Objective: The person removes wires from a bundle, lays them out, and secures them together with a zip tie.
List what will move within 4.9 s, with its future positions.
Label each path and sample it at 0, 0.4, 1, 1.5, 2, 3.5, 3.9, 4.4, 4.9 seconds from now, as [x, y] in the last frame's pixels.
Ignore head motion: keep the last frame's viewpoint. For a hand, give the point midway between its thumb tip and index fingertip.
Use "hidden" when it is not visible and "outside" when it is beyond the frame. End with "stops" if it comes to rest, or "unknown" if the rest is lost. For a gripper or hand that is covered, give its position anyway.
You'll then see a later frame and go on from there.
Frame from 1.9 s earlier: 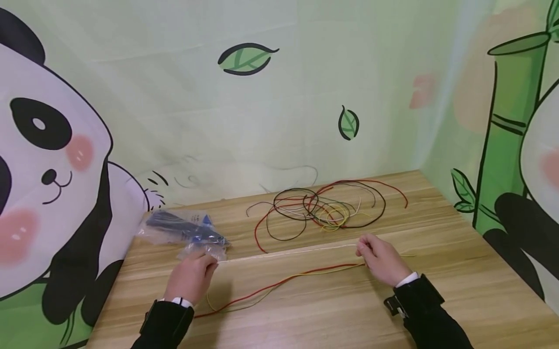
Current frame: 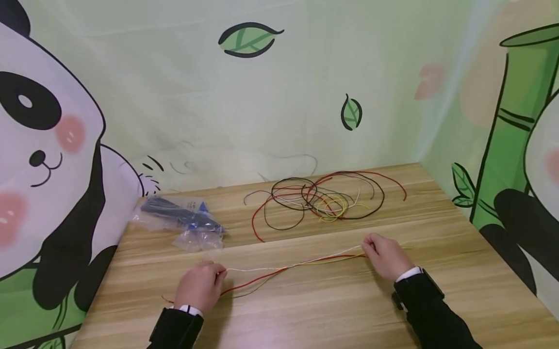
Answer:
short white wire: [290, 267] [292, 275] [296, 279] [295, 282] [296, 276] [292, 257] [299, 258] [306, 257] [305, 262]
left hand: [227, 265] [230, 273] [235, 268] [270, 299] [273, 311] [245, 255] [262, 264] [262, 266] [252, 257]
right hand: [355, 240] [351, 247] [351, 246] [345, 253] [344, 255] [328, 254] [336, 233] [347, 231] [345, 240]

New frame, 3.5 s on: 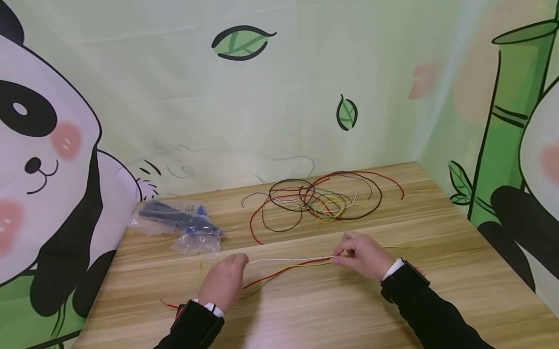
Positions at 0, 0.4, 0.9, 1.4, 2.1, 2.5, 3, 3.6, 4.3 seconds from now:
short white wire: [290, 259] [297, 259] [304, 258] [303, 263] [305, 254] [305, 255] [305, 261] [302, 288] [304, 277]
left hand: [242, 258] [259, 266] [260, 268] [250, 259] [263, 257] [287, 262] [288, 264] [282, 272] [279, 268]
right hand: [326, 255] [333, 234] [344, 231] [343, 240] [340, 244] [328, 245] [309, 251] [312, 249] [339, 220]

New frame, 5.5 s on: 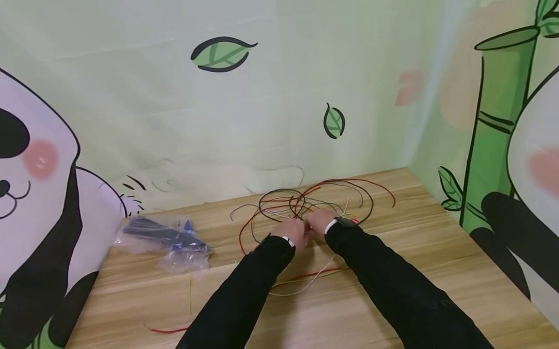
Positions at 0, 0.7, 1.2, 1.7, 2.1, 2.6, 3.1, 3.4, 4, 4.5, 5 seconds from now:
yellow wire: [304, 228] [304, 227] [301, 225] [304, 233] [301, 235] [294, 237] [285, 236] [274, 241] [261, 244] [245, 236] [255, 258]
left hand: [300, 230] [293, 228] [277, 236] [249, 262] [222, 278] [194, 282] [168, 278] [149, 277] [119, 279] [99, 271] [118, 279]
right hand: [301, 228] [306, 227] [309, 224] [314, 222] [320, 219] [336, 211] [349, 207] [356, 210] [354, 213] [353, 208] [373, 230]

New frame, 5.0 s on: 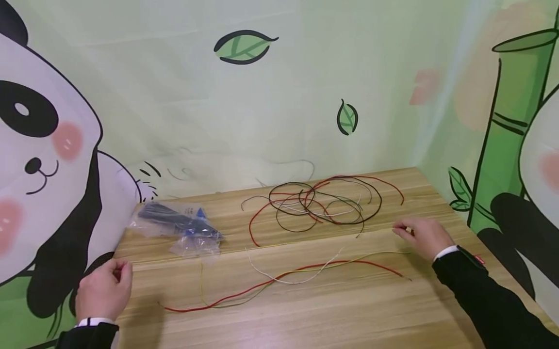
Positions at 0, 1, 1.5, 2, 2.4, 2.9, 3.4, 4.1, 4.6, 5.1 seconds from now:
yellow wire: [266, 246] [277, 279] [279, 281] [279, 281] [281, 277] [275, 288] [278, 292] [282, 294] [287, 288] [287, 293]
left hand: [136, 259] [157, 290] [162, 290] [166, 290] [169, 291] [167, 286] [193, 268] [261, 289] [261, 292] [268, 287]
right hand: [381, 226] [378, 250] [379, 249] [380, 245] [381, 243] [376, 242] [337, 255] [346, 251] [382, 237] [381, 252]

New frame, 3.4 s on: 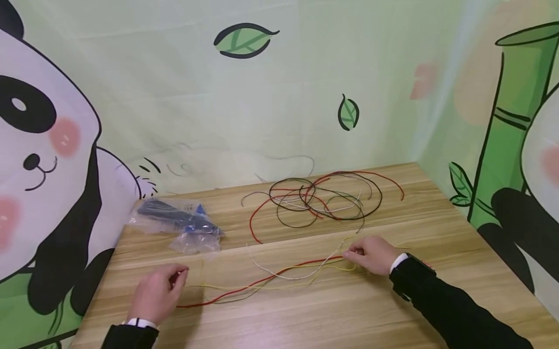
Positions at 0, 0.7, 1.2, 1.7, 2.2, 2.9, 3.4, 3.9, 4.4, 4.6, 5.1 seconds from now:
thin black wire: [293, 207] [293, 207] [293, 207] [293, 207] [293, 207] [293, 207] [293, 207] [292, 208] [293, 209] [290, 209] [276, 209]
left hand: [194, 265] [263, 285] [262, 288] [269, 283] [271, 280] [265, 264] [280, 255] [277, 256] [275, 253] [274, 252] [276, 243]
right hand: [338, 251] [347, 247] [383, 233] [382, 247] [385, 249] [366, 220] [352, 215] [352, 213] [331, 203] [320, 207] [299, 231]

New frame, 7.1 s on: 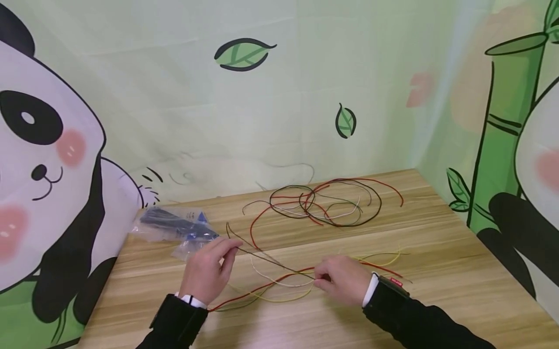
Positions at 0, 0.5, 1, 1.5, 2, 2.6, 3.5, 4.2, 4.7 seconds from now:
thin black wire: [231, 235] [217, 250] [246, 259] [259, 259] [277, 257] [287, 263] [284, 271] [278, 258] [291, 250]
left hand: [240, 240] [216, 242] [202, 248] [198, 254] [193, 257] [187, 270] [186, 278] [192, 286] [206, 285]
right hand: [312, 277] [329, 272] [352, 264] [365, 252] [381, 244] [391, 245] [375, 251] [374, 251] [366, 251]

